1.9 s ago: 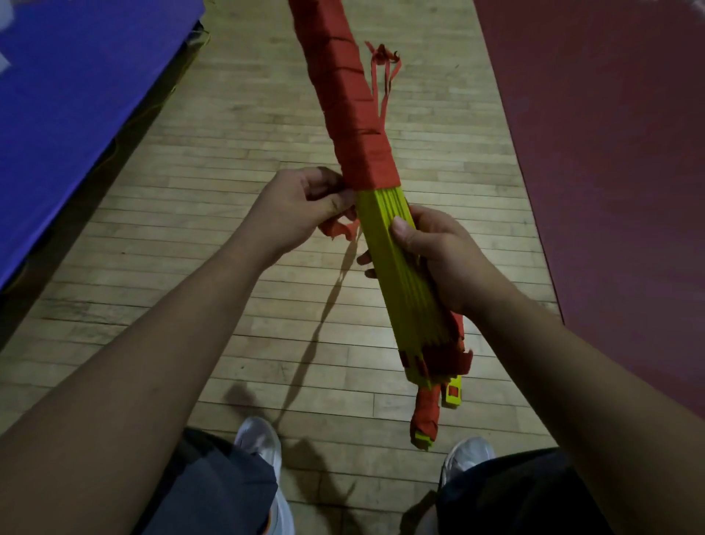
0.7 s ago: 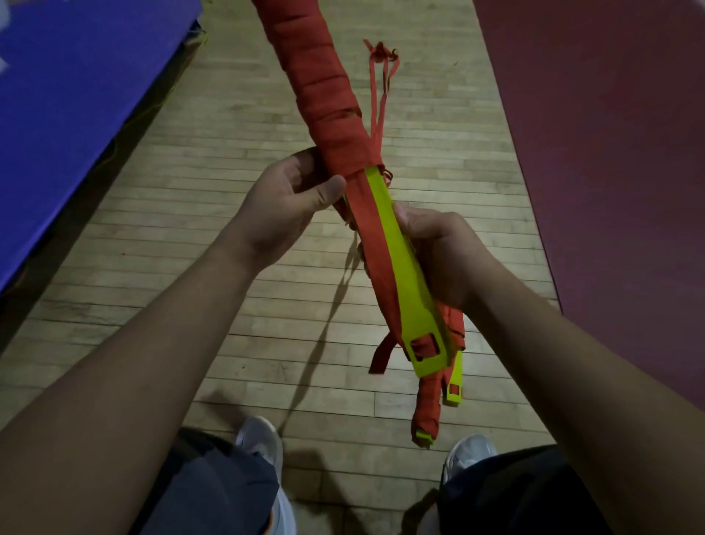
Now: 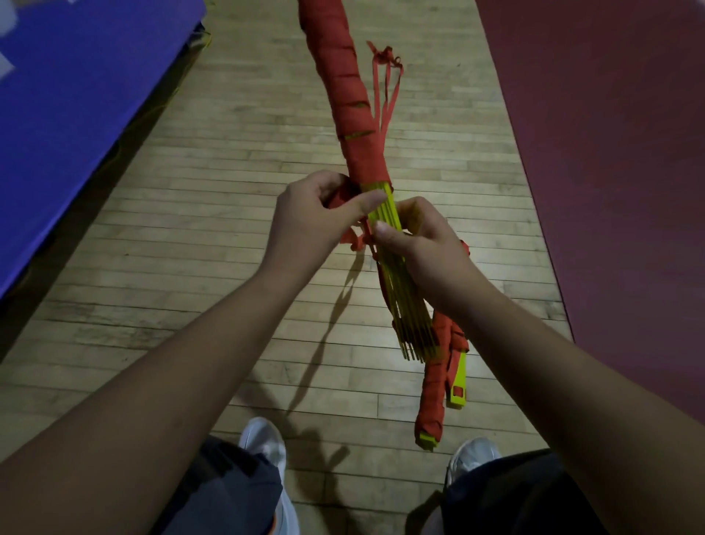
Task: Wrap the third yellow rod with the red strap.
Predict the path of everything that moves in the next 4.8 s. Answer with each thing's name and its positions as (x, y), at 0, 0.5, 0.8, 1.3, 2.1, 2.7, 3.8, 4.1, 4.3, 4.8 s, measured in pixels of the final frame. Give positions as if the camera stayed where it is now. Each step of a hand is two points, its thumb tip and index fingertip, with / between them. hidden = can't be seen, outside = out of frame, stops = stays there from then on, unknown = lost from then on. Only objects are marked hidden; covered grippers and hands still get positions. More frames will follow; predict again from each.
bundle of yellow slats wrapped in red strap: (367, 165) (362, 170) (358, 163) (363, 168) (358, 162) (338, 162) (378, 153) (364, 163) (360, 168) (395, 215)
long red strap: (347, 215) (351, 219) (349, 218) (359, 236) (345, 228) (353, 254) (358, 234) (348, 245) (346, 255) (382, 170)
left hand: (379, 194)/(364, 196) (363, 192)/(366, 182) (357, 183)/(361, 180) (386, 183)/(362, 202) (361, 182)/(360, 182) (371, 192)/(359, 194) (384, 194)/(372, 184) (376, 195)/(347, 202) (371, 204)/(347, 208) (382, 237)/(379, 231)
right hand: (374, 224)/(384, 221) (387, 223)/(372, 231) (379, 236)/(380, 229) (378, 233)/(404, 222) (375, 235)/(374, 228) (365, 246)/(388, 220) (384, 229)/(394, 218) (349, 242)/(377, 228) (362, 255)/(387, 236) (424, 194)/(403, 207)

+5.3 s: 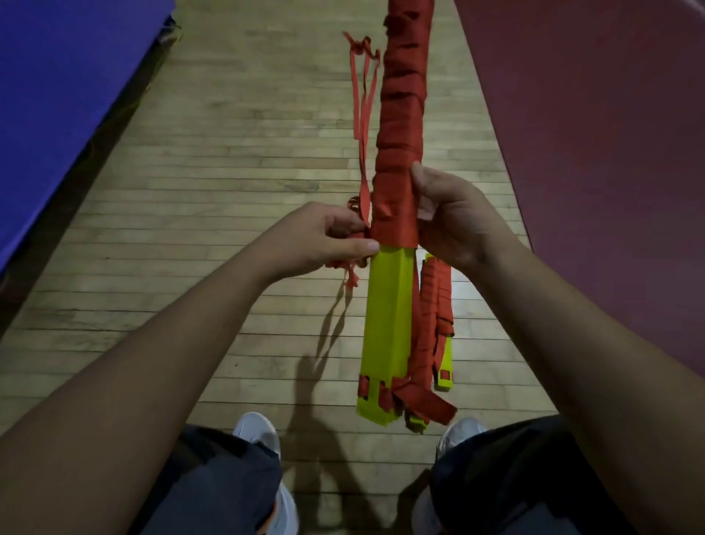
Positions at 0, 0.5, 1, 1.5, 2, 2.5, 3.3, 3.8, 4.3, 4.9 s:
bundle of yellow slats wrapped in red strap: (395, 193) (413, 185) (405, 193) (413, 185) (401, 179) (408, 192) (401, 177) (412, 187) (417, 184) (409, 180)
long red strap: (362, 193) (368, 198) (370, 187) (365, 209) (367, 190) (373, 197) (366, 202) (373, 205) (374, 211) (369, 197)
left hand: (376, 247)/(372, 247) (400, 270)/(380, 248) (386, 247)/(397, 235) (392, 255)/(373, 260) (381, 257)/(372, 236) (394, 259)/(400, 250) (383, 264)/(381, 251) (388, 271)/(398, 257) (409, 287)/(384, 237) (376, 260)/(388, 227)
right hand: (405, 173)/(387, 182) (393, 186)/(414, 187) (425, 158)/(384, 166) (409, 169)/(407, 173) (416, 163)/(422, 163) (420, 154)/(398, 166) (410, 166)/(417, 175) (420, 150)/(397, 166) (390, 174)/(410, 185) (428, 155)/(390, 162)

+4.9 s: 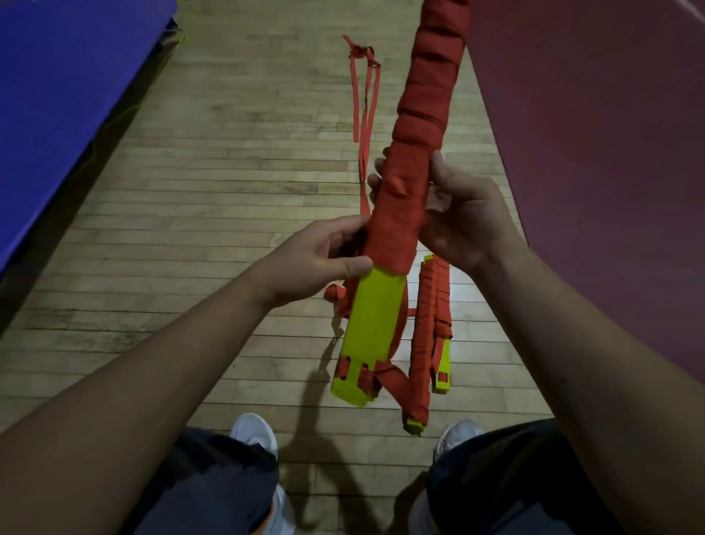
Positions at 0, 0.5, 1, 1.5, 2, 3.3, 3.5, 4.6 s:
bundle of yellow slats wrapped in red strap: (403, 182) (416, 182) (400, 177) (406, 184) (410, 183) (420, 176) stops
long red strap: (363, 199) (365, 221) (364, 205) (367, 211) (365, 213) (367, 225) (364, 220) (365, 205)
left hand: (370, 261)/(383, 229) (395, 282)/(376, 252) (376, 268)/(378, 237) (384, 277)/(385, 264) (411, 295)/(381, 256) (357, 270)/(347, 268) (358, 273)/(355, 274) (385, 275)/(393, 257)
right hand: (421, 157)/(385, 165) (399, 181)/(404, 181) (417, 174)/(416, 167) (409, 170)/(390, 180) (384, 179)/(409, 183) (425, 173)/(410, 169) (418, 178)/(410, 168) (442, 144)/(399, 155)

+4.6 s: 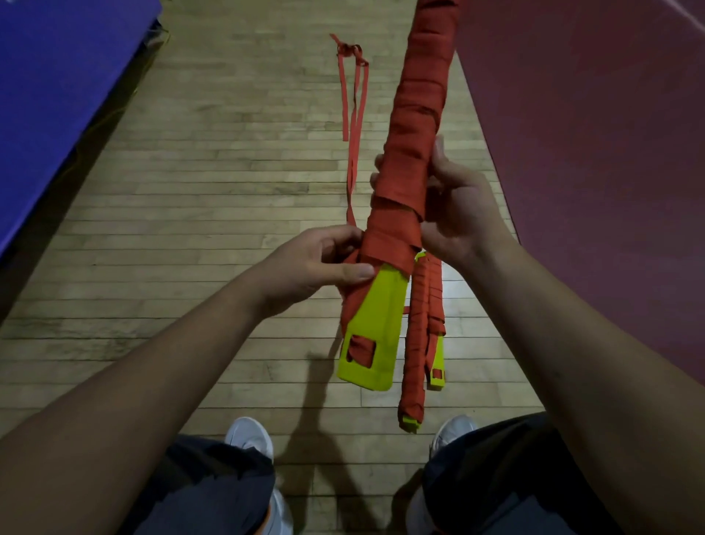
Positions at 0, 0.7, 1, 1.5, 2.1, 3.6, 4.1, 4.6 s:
long red strap: (350, 204) (348, 221) (349, 214) (352, 211) (345, 222) (354, 212) (344, 213) (348, 196)
left hand: (373, 274)/(380, 256) (384, 280)/(361, 265) (378, 287)/(364, 259) (373, 279)/(381, 259) (349, 309)/(350, 283) (383, 285)/(395, 271) (366, 268)/(352, 278) (386, 272)/(377, 242)
right hand: (426, 141)/(383, 154) (384, 178)/(396, 186) (392, 171)/(408, 181) (409, 159)/(377, 162) (403, 173)/(388, 169) (413, 156)/(378, 155) (400, 179)/(394, 166) (420, 147)/(414, 151)

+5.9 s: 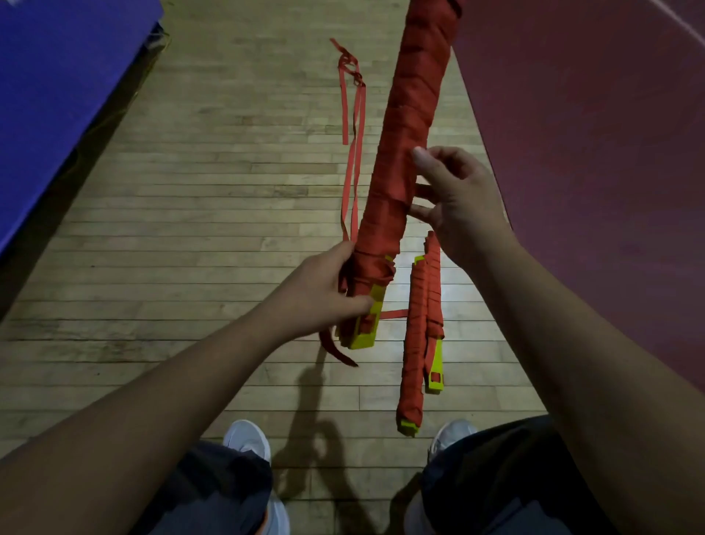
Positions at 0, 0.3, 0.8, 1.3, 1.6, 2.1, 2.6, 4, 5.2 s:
bundle of yellow slats wrapped in red strap: (398, 168) (408, 170) (407, 171) (402, 168) (404, 168) (411, 174) (403, 177) (428, 168) (404, 164)
long red strap: (349, 210) (351, 211) (355, 218) (346, 208) (349, 201) (357, 211) (353, 225) (350, 218) (341, 218)
left hand: (378, 300)/(379, 259) (376, 306)/(392, 270) (368, 302)/(358, 302) (387, 287)/(361, 251) (377, 275)/(374, 252) (368, 274)/(378, 275) (378, 334)/(376, 283) (393, 319)/(360, 258) (375, 306)/(355, 265)
right hand: (408, 159)/(415, 162) (419, 158)/(386, 166) (407, 167)/(390, 174) (381, 175)/(399, 182) (419, 154)/(414, 165) (420, 151)/(387, 170) (375, 185)/(395, 191) (405, 167)/(427, 178) (382, 191)/(406, 173)

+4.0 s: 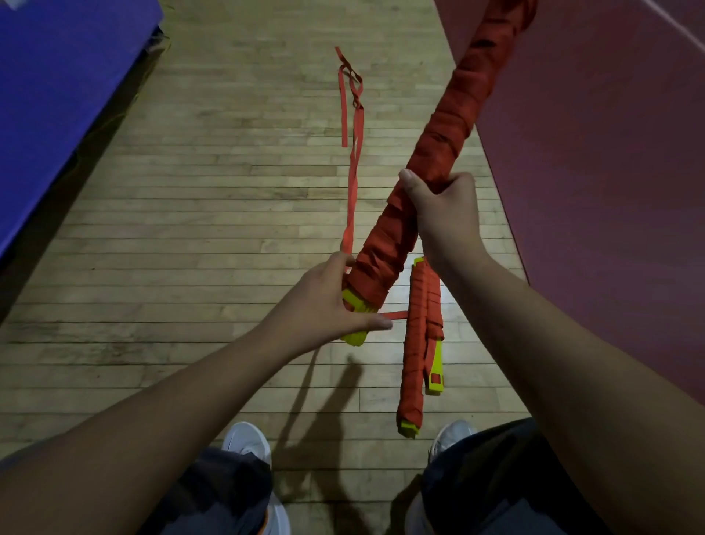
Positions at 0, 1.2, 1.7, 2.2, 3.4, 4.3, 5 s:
bundle of yellow slats wrapped in red strap: (427, 171) (403, 167) (399, 164) (398, 167) (404, 174) (394, 179) (394, 175)
left hand: (393, 320)/(360, 260) (375, 307)/(355, 267) (362, 294)/(373, 253) (359, 314)/(351, 293) (348, 298)/(348, 279) (360, 297)/(379, 271) (381, 303)/(362, 252)
right hand: (405, 169)/(426, 181) (381, 194)/(405, 175) (415, 155)/(403, 155) (393, 182)/(381, 170) (398, 187)/(402, 173) (408, 164)/(370, 164) (371, 186)/(399, 185)

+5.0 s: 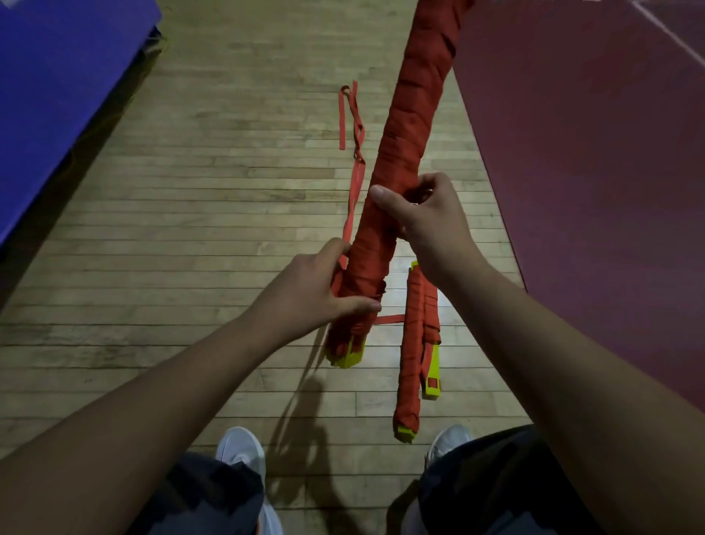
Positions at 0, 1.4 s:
left hand: (379, 308)/(361, 256) (374, 292)/(356, 241)

